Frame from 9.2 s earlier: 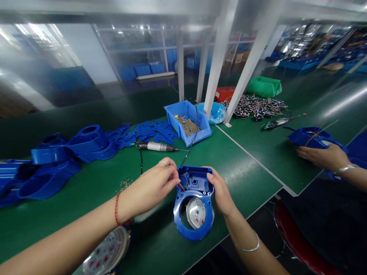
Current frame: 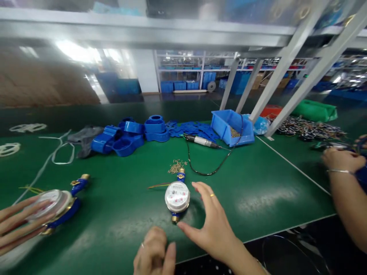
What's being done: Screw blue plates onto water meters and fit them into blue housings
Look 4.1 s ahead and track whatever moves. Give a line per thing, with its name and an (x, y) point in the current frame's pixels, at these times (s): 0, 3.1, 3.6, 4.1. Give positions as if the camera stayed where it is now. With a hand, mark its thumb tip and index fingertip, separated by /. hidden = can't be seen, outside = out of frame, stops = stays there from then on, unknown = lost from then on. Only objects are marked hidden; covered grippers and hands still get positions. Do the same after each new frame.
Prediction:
right hand: (183, 222)/(193, 185) (332, 139)/(323, 139) unknown

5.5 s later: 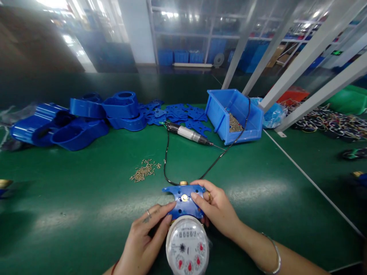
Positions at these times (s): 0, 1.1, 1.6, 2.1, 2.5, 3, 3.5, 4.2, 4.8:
water meter with white dial: (188, 243) (186, 240) (190, 228) (188, 236) (186, 244) stops
silver and black electric screwdriver: (187, 133) (187, 133) (184, 131) (190, 129) (283, 91) outside hidden outside hidden
small bunch of screws: hidden hidden hidden hidden hidden hidden hidden (134, 175) (158, 209)
left hand: (171, 216)/(179, 203) (162, 228)/(162, 195) (183, 268)/(194, 250) unknown
right hand: (191, 194)/(189, 188) (211, 177)/(206, 170) (185, 142)/(190, 126) (190, 137)/(194, 127) (252, 107)/(291, 85) unknown

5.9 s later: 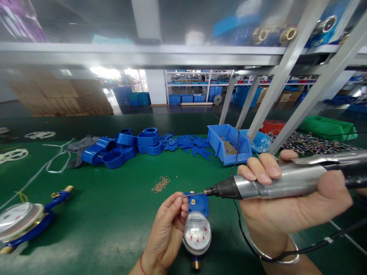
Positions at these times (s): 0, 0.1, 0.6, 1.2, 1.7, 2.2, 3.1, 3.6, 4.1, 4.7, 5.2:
water meter with white dial: (197, 231) (197, 231) (197, 231) (197, 231) (197, 231) (193, 223) (193, 224) (193, 224) (193, 224) (192, 224) (196, 230)
silver and black electric screwdriver: (301, 177) (300, 177) (290, 177) (277, 177) (264, 176) (232, 160) (213, 163) (211, 160) (212, 160) (210, 162) (259, 194)
left hand: (180, 203)/(179, 194) (181, 202)/(179, 194) (185, 202)/(179, 199) (181, 204)/(176, 194) (168, 194)/(170, 211) (221, 237)/(219, 250) (223, 239)/(215, 250) (223, 240)/(215, 250) (223, 238)/(216, 249) (223, 239)/(216, 251) (165, 187)/(179, 185)
right hand: (349, 174)/(291, 160) (347, 175)/(289, 160) (338, 173)/(284, 159) (308, 172)/(271, 152) (270, 163)/(256, 154) (210, 163)/(211, 159) (191, 168)/(195, 159) (189, 165)/(194, 161) (190, 164)/(194, 161) (188, 172)/(189, 161) (282, 196)/(268, 172)

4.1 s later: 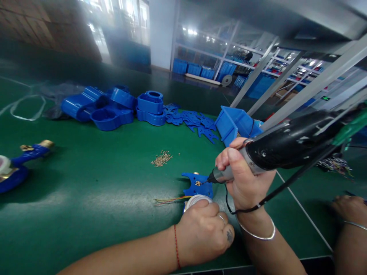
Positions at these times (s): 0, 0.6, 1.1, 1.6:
water meter with white dial: (198, 206) (198, 206) (206, 216) (206, 216)
small bunch of screws: hidden hidden (191, 185) (197, 189)
left hand: (231, 226)/(222, 234) (234, 228)/(223, 237) (173, 165)/(192, 167) (182, 167)/(208, 172)
right hand: (227, 149)/(232, 146) (227, 159)/(228, 145) unknown

